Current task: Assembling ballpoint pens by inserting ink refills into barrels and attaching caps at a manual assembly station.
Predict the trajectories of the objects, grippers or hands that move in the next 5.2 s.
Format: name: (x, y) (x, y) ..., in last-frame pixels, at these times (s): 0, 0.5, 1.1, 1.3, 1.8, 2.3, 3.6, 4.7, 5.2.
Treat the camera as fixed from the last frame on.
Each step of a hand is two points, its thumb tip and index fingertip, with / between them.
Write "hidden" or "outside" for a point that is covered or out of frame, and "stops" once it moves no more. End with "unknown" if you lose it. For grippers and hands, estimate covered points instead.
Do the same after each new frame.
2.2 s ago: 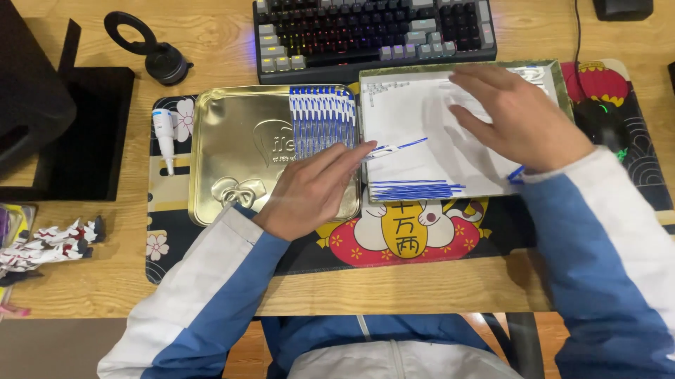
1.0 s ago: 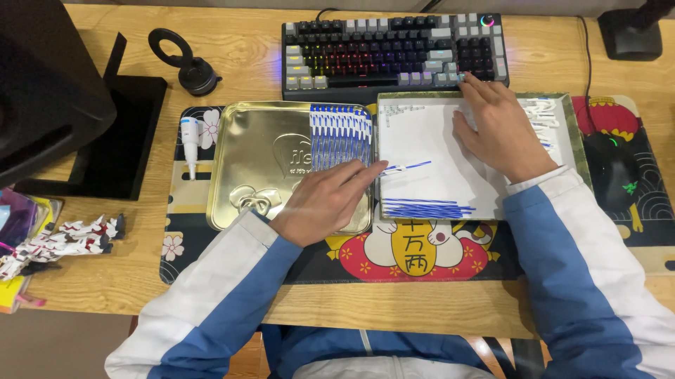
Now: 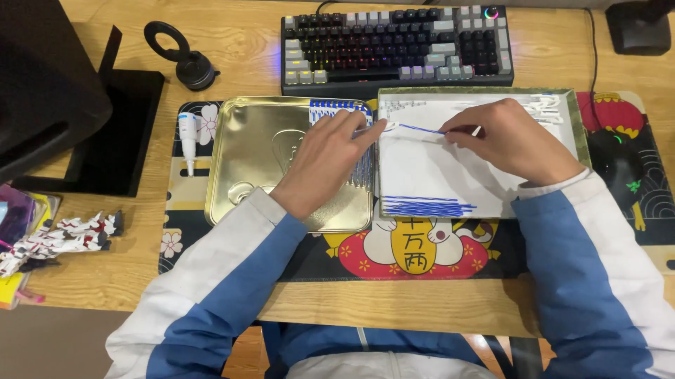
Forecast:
clear pen barrel with white clip: (383, 125) (386, 106) (366, 107) (356, 115) (351, 124) hidden (524, 120) hidden hidden
thin blue ink refill: (420, 130) (420, 122) (429, 191) stops
left hand: (351, 147)/(381, 121) (363, 118)/(384, 103) (338, 124)/(359, 107) (302, 145)/(343, 109) (319, 145)/(339, 128) (361, 162)/(374, 153) (333, 149)/(344, 128) (319, 144)/(324, 119) (312, 146)/(310, 139)
right hand: (447, 139)/(442, 132) (440, 129)/(435, 122) (448, 188)/(444, 181) (429, 177)/(424, 168) (392, 164)/(385, 131) (382, 165)/(378, 151) (551, 120)/(556, 107) (535, 152)/(546, 104) (525, 138)/(531, 107)

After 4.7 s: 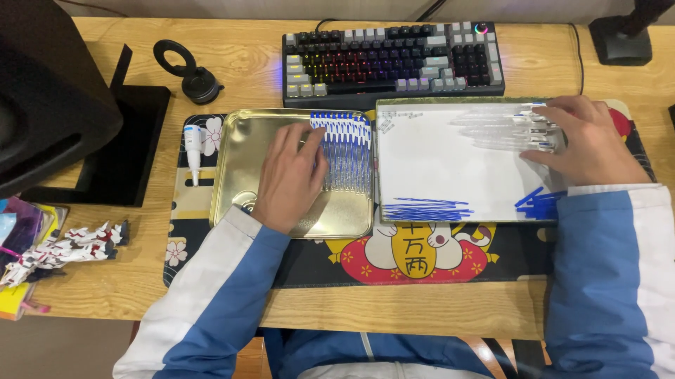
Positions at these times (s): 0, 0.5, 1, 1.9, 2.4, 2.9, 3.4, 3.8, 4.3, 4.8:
clear pen barrel with white clip: hidden (313, 141) (313, 141) (290, 138) (370, 140) (384, 173) (383, 175) (388, 173) (394, 185) (398, 189)
blue pen push-button cap: hidden hidden hidden (292, 119) (384, 127) (405, 159) (401, 157) (401, 157) (421, 176) (429, 183)
left hand: (320, 152)/(324, 129) (313, 155)/(311, 148) (312, 157)/(313, 133) (283, 157)/(286, 150) (351, 177)/(362, 145) (378, 193)/(387, 168) (378, 193)/(386, 167) (374, 199)/(385, 169) (372, 196)/(392, 178) (368, 200)/(390, 179)
right hand: (527, 159)/(536, 113) (517, 146)/(522, 116) (518, 142)/(520, 116) (524, 124)/(519, 112) (389, 216)/(375, 211) (379, 231)/(366, 221) (376, 228)/(366, 220) (373, 231)/(369, 224) (415, 183)/(413, 169) (441, 196)/(437, 178)

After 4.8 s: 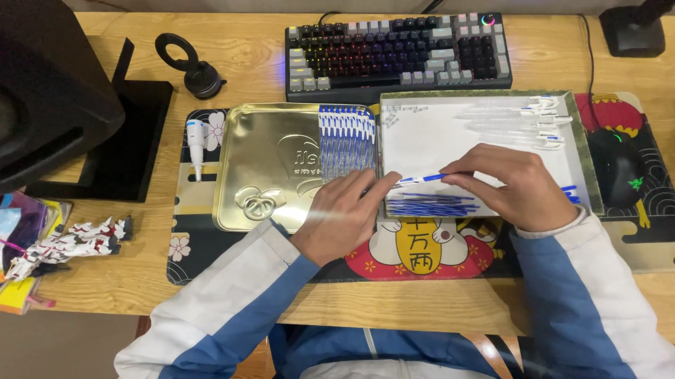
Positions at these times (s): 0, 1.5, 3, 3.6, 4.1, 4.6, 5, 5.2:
clear pen barrel with white clip: (402, 183) (403, 178) (399, 149) (399, 125) (392, 112) (382, 106) (387, 117) (387, 135)
thin blue ink refill: hidden hidden (434, 156) (443, 140) (445, 133) (433, 169) (434, 188) (430, 193)
left hand: (371, 194)/(394, 173) (373, 190)/(394, 168) (382, 149)/(400, 144) (381, 127)/(398, 124) (375, 118)/(389, 113) (356, 116)/(379, 100) (357, 128)/(384, 112) (355, 144)/(382, 130)
right hand: (446, 189)/(442, 171) (508, 172)/(505, 159) (453, 167)/(452, 159) (471, 154)/(471, 147) (476, 154)/(476, 145) (468, 180)/(462, 167) (471, 189)/(448, 173) (460, 198)/(443, 194)

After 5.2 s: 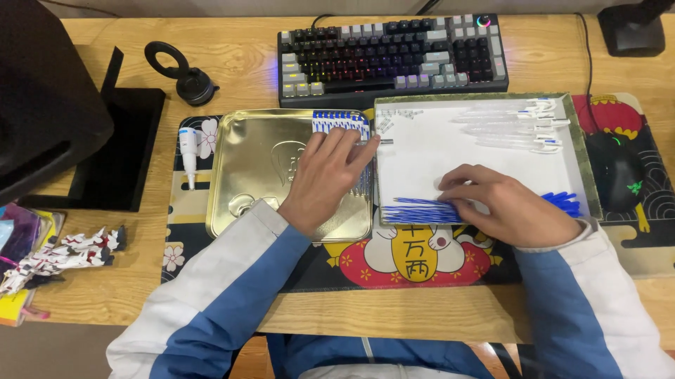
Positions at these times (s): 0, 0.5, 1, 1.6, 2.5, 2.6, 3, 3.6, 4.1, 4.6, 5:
clear pen barrel with white clip: (380, 142) (416, 193) (495, 121) (515, 125) hidden hidden hidden hidden hidden hidden hidden
left hand: (347, 151)/(374, 137) (389, 194)/(416, 181) (383, 191)/(405, 165) (379, 192)/(391, 161) (350, 173)/(361, 147) (348, 171)/(358, 148) (320, 159)/(320, 132) (298, 155)/(296, 143) (312, 159)/(313, 142) (317, 159)/(311, 141) (304, 158)/(298, 139)
right hand: (455, 205)/(438, 201) (429, 198)/(425, 186) (517, 137)/(520, 126) (540, 132)/(543, 119) (530, 142)/(540, 122) (527, 143)/(538, 122) (503, 150)/(510, 131) (402, 197)/(406, 195) (399, 209)/(404, 210) stops

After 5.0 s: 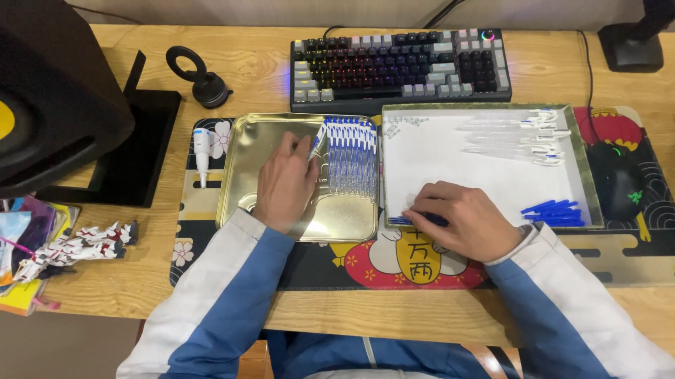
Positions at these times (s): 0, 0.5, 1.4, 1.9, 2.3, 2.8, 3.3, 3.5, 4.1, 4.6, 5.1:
clear pen barrel with white clip: (315, 145) (294, 140) (398, 190) (396, 185) (396, 186) (397, 186) (399, 184) (400, 184) (401, 181) (407, 188) (409, 206)
blue pen push-button cap: (324, 124) (302, 126) (424, 176) (421, 169) (421, 168) (418, 167) (417, 166) (415, 165) (414, 163) (422, 169) (456, 170)
left hand: (314, 162)/(309, 143) (292, 154)/(294, 148) (385, 207)/(403, 182) (384, 203)/(402, 175) (389, 204)/(404, 177) (389, 205)/(402, 176) (388, 208)/(404, 173) (387, 207)/(402, 173) (389, 206)/(404, 172) (391, 212)/(409, 180) (385, 214)/(418, 187)
right hand: (405, 216)/(411, 215) (407, 209)/(415, 202) (399, 233)/(393, 228) (404, 229)/(399, 227) (403, 229)/(399, 228) (400, 233)/(397, 232) (393, 238)/(399, 242) (394, 237)/(401, 244) (391, 237)/(398, 244) (441, 196)/(431, 233) (441, 183)/(456, 235)

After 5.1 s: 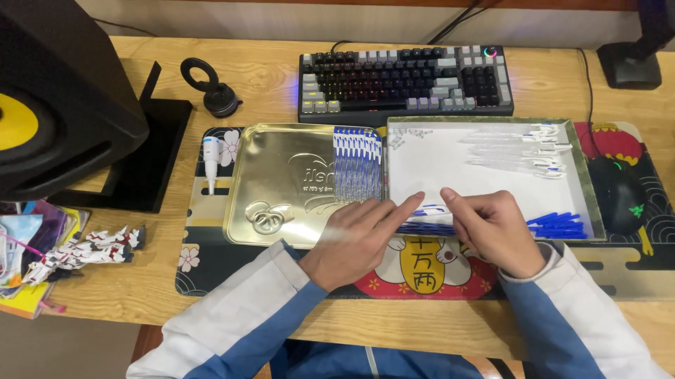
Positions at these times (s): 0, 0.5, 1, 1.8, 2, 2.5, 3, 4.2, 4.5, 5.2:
clear pen barrel with white clip: (413, 214) (401, 199) (400, 201) (416, 193) (414, 179) (397, 161) (391, 140) (389, 132) (390, 132) (404, 151)
blue pen push-button cap: (460, 179) (490, 180) (555, 217) (553, 206) stops
thin blue ink refill: hidden hidden hidden hidden (436, 184) (434, 173) (437, 161) (442, 151) (431, 192) (423, 218)
left hand: (391, 221)/(424, 195) (378, 209)/(392, 196) (380, 213)/(396, 197) (389, 191)/(413, 185) (385, 176)/(408, 171) (370, 164)/(395, 156) (357, 148)/(384, 133) (355, 149)/(380, 127) (355, 145)/(383, 124) (374, 162)/(398, 142)
right hand: (446, 191)/(460, 243) (509, 174)/(496, 194) (563, 226)/(544, 214) (438, 202)/(430, 198) (446, 193)/(441, 175) (456, 183)/(454, 174) (462, 179)/(462, 173) (470, 165)/(473, 162) (463, 205)/(453, 185) (442, 214)/(430, 208)

